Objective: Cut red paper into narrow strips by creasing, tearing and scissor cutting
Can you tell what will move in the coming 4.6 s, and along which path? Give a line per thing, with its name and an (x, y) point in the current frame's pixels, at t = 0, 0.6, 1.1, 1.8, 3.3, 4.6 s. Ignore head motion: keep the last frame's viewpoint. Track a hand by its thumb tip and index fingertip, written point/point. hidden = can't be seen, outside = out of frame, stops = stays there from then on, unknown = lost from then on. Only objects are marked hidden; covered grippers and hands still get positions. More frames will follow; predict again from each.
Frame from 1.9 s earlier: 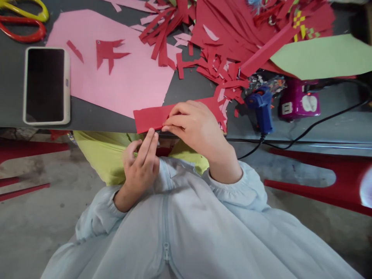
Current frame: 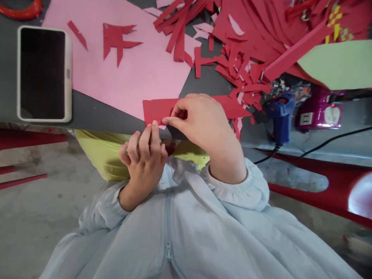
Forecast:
left hand: (162, 147)/(158, 125) (164, 147)/(160, 124) (164, 149)/(155, 124) (161, 146)/(167, 126) (169, 144)/(189, 124) (164, 147)/(176, 125)
right hand: (166, 115)/(172, 124) (164, 117)/(172, 122) (172, 115)/(177, 122) (173, 118)/(180, 124) (198, 118)/(202, 127) (186, 115)/(190, 123)

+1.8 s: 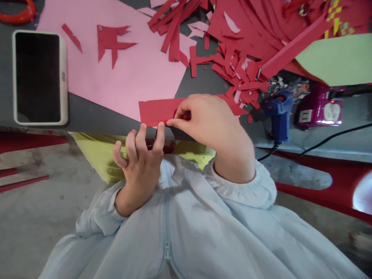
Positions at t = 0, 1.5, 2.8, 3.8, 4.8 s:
wide red paper strip: (186, 110) (190, 111) (189, 112) (173, 114) (175, 115)
left hand: (159, 147)/(163, 127) (166, 145)/(186, 124) (161, 148)/(173, 126) (164, 149)/(167, 125) (161, 148)/(177, 127)
right hand: (170, 118)/(177, 125) (194, 118)/(199, 127) (182, 115)/(187, 123) (181, 119)/(185, 127) (183, 119)/(188, 128)

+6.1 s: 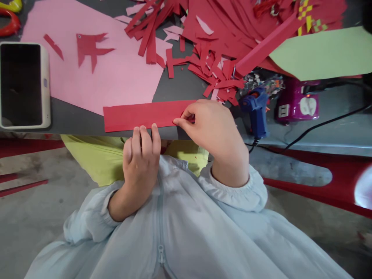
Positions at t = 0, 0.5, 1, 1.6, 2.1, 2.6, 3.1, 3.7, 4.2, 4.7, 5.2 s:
left hand: (152, 148)/(157, 127) (153, 144)/(170, 126) (134, 150)/(130, 126) (151, 155)/(149, 131) (169, 145)/(173, 126) (172, 146)/(175, 124) (170, 143)/(189, 124) (173, 139)/(190, 121) (172, 140)/(193, 120) (175, 141)/(189, 122) (171, 143)/(174, 124)
right hand: (177, 118)/(182, 126) (177, 117)/(182, 125) (177, 119)/(183, 127) (174, 119)/(182, 129) (177, 119)/(182, 126) (195, 115)/(197, 122) (194, 115)/(195, 122) (205, 136)/(191, 122) (208, 138)/(194, 121) (199, 144)/(191, 126) (202, 122)/(197, 116)

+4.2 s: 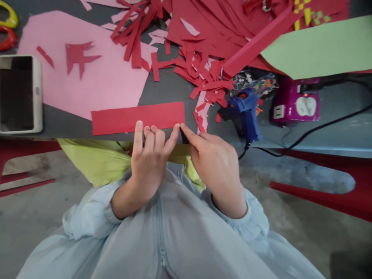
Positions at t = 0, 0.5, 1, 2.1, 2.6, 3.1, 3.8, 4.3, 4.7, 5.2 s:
wide red paper strip: (139, 117) (139, 118) (138, 119) (138, 118) (137, 118) (138, 119) (139, 121) (139, 121) (139, 120) (134, 123)
left hand: (159, 144)/(179, 124) (162, 145)/(175, 126) (157, 147)/(160, 129) (154, 144)/(174, 126) (161, 144)/(171, 126) (133, 152)/(139, 132) (100, 160)/(105, 136) (95, 160)/(101, 137) (94, 158)/(100, 136) (89, 155)/(100, 136)
right hand: (195, 142)/(181, 125) (187, 148)/(179, 130) (187, 127)/(185, 120) (197, 123)/(192, 121) (189, 143)/(181, 126) (189, 146)/(182, 127) (188, 148)/(183, 130) (193, 148)/(184, 129) (194, 148)/(185, 127) (160, 127)/(153, 123)

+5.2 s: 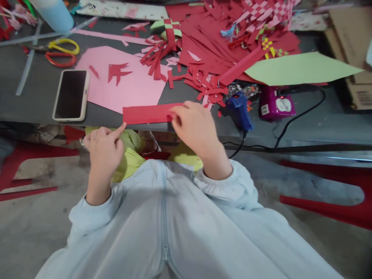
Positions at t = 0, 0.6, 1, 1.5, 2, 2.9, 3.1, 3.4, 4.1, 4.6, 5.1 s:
wide red paper strip: (156, 114) (148, 117) (147, 146) (146, 166) (156, 140) (154, 108) (156, 123) (157, 121) (166, 95) (172, 99) (156, 105)
left hand: (117, 139)/(125, 126) (113, 143)/(109, 116) (124, 153)/(118, 127) (122, 167)/(119, 165) (114, 137)/(110, 130) (117, 90)/(111, 92) (131, 82)/(126, 84) (147, 90)/(142, 92) (143, 95)/(145, 104) (137, 96)/(142, 103) (137, 100)/(142, 96)
right hand: (177, 115)/(170, 115) (153, 124)/(151, 126) (158, 153)/(157, 154) (161, 166)/(158, 163) (186, 144)/(180, 126) (185, 126)/(182, 105) (177, 123)/(161, 115) (157, 111)/(156, 113) (157, 87)/(153, 90) (154, 89)/(143, 100) (152, 105)/(141, 105)

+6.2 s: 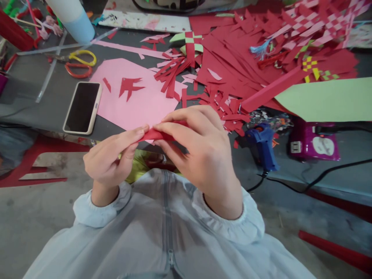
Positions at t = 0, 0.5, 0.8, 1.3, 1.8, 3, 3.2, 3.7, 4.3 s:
wide red paper strip: (171, 130) (174, 110) (164, 117) (166, 112) (165, 113) (165, 119) (166, 121) (163, 125) (160, 128)
left hand: (135, 143)/(142, 132) (142, 139)/(150, 134) (140, 138)/(150, 132) (139, 140)/(148, 138) (138, 138)/(145, 136) (142, 129)/(149, 127) (142, 129)/(150, 128) (145, 129)/(148, 129) (150, 131)/(151, 131)
right hand: (160, 137)/(153, 132) (157, 128)/(153, 135) (155, 130)/(149, 134) (157, 131)/(156, 133) (161, 130)/(157, 119) (161, 131)/(161, 117) (161, 130)/(160, 118) (164, 123)/(163, 126) (165, 124)/(161, 129)

